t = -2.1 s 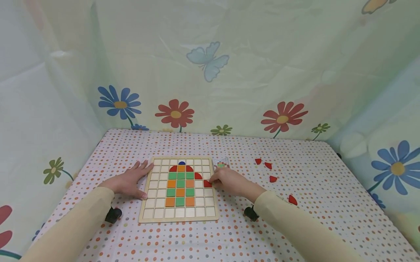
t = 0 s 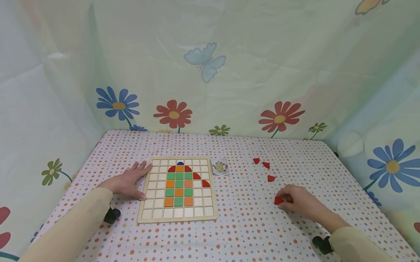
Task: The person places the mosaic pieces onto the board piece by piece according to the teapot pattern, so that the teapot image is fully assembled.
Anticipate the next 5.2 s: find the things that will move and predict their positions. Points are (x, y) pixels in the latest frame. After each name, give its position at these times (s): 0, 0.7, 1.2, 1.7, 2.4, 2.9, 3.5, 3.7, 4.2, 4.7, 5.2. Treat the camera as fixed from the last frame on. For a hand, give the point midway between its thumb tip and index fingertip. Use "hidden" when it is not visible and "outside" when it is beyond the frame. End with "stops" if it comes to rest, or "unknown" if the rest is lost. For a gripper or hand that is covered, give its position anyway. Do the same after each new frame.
red quarter-circle mosaic piece: (278, 201) (256, 196) (223, 192) (208, 191) stops
right hand: (286, 203) (263, 200) (232, 195) (216, 194) (214, 193) (217, 192) (217, 192) (217, 192) (225, 188) (263, 183) (296, 190)

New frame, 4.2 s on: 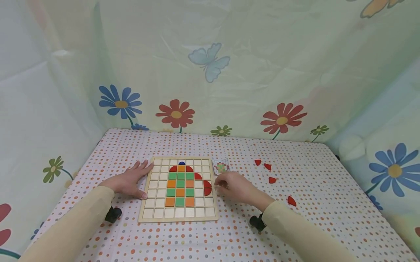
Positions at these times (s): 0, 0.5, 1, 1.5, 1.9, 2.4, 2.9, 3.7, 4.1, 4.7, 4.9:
red quarter-circle mosaic piece: (291, 201) (291, 201) (291, 201) (292, 201) (286, 201) (281, 200) (273, 200) (228, 196) (210, 199) (201, 202) (199, 202)
right hand: (227, 189) (264, 185) (297, 192) (300, 202) (295, 203) (289, 202) (281, 203) (237, 199) (219, 201) (210, 205) (210, 205)

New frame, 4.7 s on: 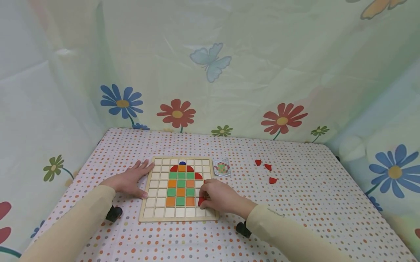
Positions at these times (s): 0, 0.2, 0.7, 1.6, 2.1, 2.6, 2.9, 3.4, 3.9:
right hand: (211, 205) (210, 205) (210, 205) (212, 201) (212, 202) (231, 191) (255, 181) (284, 174) (283, 182)

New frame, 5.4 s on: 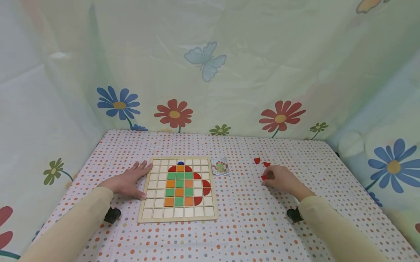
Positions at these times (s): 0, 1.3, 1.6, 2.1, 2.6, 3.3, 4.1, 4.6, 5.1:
red quarter-circle mosaic piece: (264, 178) (250, 178) (232, 176) (200, 176) (176, 179) (153, 184) stops
right hand: (273, 181) (259, 180) (242, 177) (211, 177) (186, 180) (165, 183) (164, 183) stops

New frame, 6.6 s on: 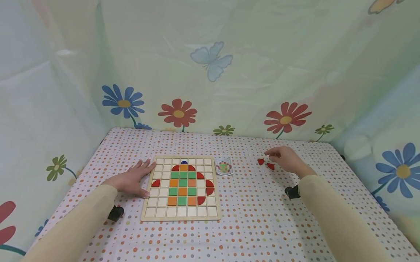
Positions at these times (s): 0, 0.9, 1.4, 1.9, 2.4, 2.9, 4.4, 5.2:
red quarter-circle mosaic piece: (261, 162) (260, 162) (254, 167) (253, 167) (253, 166) (251, 165) (173, 177) (163, 179)
right hand: (276, 157) (267, 165) (262, 169) (262, 168) (261, 168) (259, 166) (181, 181) (173, 184)

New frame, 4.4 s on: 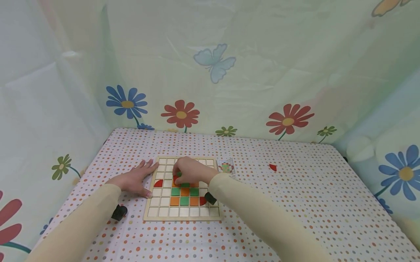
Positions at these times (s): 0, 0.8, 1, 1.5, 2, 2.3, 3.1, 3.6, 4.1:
red quarter-circle mosaic piece: (175, 178) (166, 179) (166, 180) (167, 183) stops
right hand: (184, 181) (176, 184) (175, 185) (176, 179) (180, 180) (180, 180) (218, 162) (261, 155) (282, 162)

